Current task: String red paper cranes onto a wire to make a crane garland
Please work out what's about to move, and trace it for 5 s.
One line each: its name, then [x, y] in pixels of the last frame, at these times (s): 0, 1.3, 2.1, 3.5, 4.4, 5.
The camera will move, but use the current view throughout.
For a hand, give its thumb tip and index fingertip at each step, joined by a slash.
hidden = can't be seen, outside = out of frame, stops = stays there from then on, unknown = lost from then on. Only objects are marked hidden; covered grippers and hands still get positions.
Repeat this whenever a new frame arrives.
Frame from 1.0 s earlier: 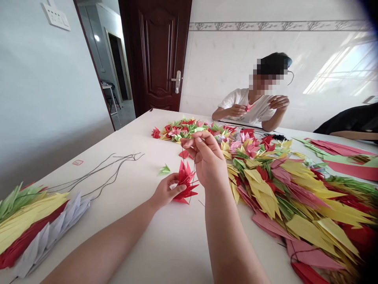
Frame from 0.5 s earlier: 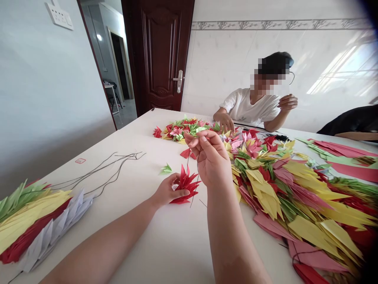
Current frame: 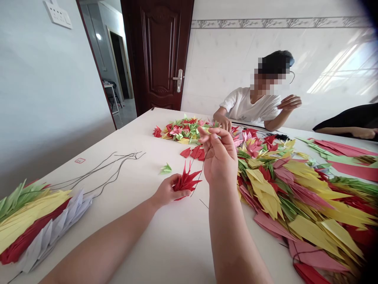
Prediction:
tightly stacked red crane garland: [187, 183] [188, 188] [188, 187] [198, 183] [189, 196] [196, 195]
left hand: [192, 193]/[186, 185] [188, 186]/[188, 180] [193, 192]/[191, 185] [195, 198]/[195, 186] unknown
right hand: [212, 134]/[212, 133] [193, 139]/[189, 141] [183, 143]/[177, 143] [222, 132]/[218, 128] [198, 141]/[190, 142] [228, 134]/[221, 133]

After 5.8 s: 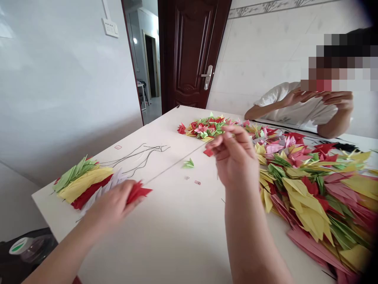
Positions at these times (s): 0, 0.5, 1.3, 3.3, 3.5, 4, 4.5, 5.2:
tightly stacked red crane garland: [136, 192] [120, 183] [113, 197] [121, 187] stops
left hand: [144, 195]/[139, 189] [133, 185]/[121, 178] [144, 204]/[136, 181] [230, 218]/[230, 202] [228, 220]/[230, 204] [230, 220]/[233, 208] stops
right hand: [225, 133]/[225, 131] [201, 140]/[200, 139] [209, 156]/[206, 151] outside outside [263, 177]/[269, 184] [305, 175]/[295, 175] [363, 181]/[334, 180]

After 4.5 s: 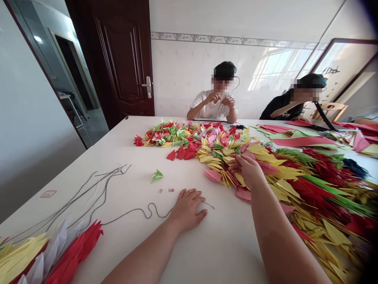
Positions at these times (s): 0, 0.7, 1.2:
right hand: [234, 155]/[229, 156] [257, 151]/[247, 154] [333, 170]/[328, 173]

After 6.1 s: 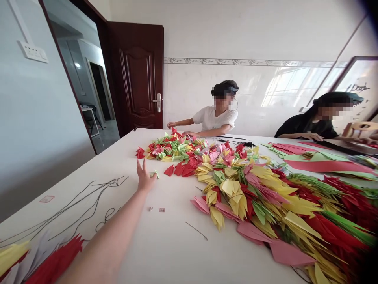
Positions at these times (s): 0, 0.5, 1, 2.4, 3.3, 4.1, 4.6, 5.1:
loosely spaced red crane string: hidden outside outside [183, 255] [185, 241] stops
left hand: [155, 172]/[147, 159] [164, 182]/[163, 174] outside/[178, 283] [153, 245]/[158, 231] [150, 242]/[155, 229] [150, 242]/[155, 231] stops

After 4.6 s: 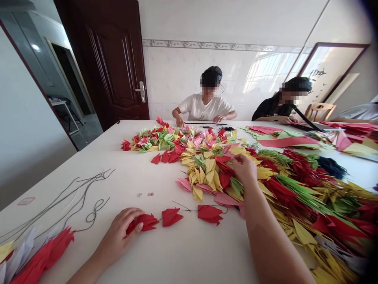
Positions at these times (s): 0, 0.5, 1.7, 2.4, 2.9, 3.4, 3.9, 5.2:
small cluster of red paper cranes: [224, 166] [219, 168] [217, 167] [220, 164] [226, 163] [229, 159] [226, 153] [232, 146]
right hand: [232, 159]/[231, 160] [230, 160]/[230, 161] [226, 167]/[228, 169] [227, 166]/[229, 169] [235, 163]/[235, 166] [238, 158]/[240, 163] [236, 154]/[239, 158] [243, 155]/[245, 156]

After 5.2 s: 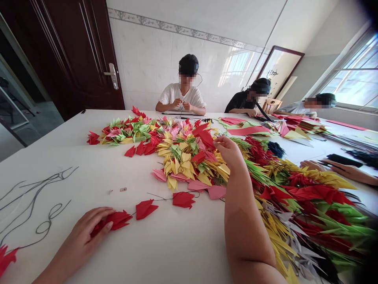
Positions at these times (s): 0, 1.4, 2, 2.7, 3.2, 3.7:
loosely spaced red crane string: [145, 209] [145, 209] [145, 209] [146, 208] [143, 211] [120, 223]
small cluster of red paper cranes: [204, 136] [193, 153] stops
large bunch of red paper cranes: hidden [244, 175] [263, 173] [257, 185] [249, 198] [249, 198]
left hand: [109, 224]/[113, 212] [108, 225]/[112, 212] [107, 225]/[112, 212] [110, 223]/[114, 213] [110, 229]/[113, 214] [96, 219]/[95, 200]
right hand: [212, 143]/[214, 144] [242, 166]/[249, 164] [282, 172]/[272, 168] unknown

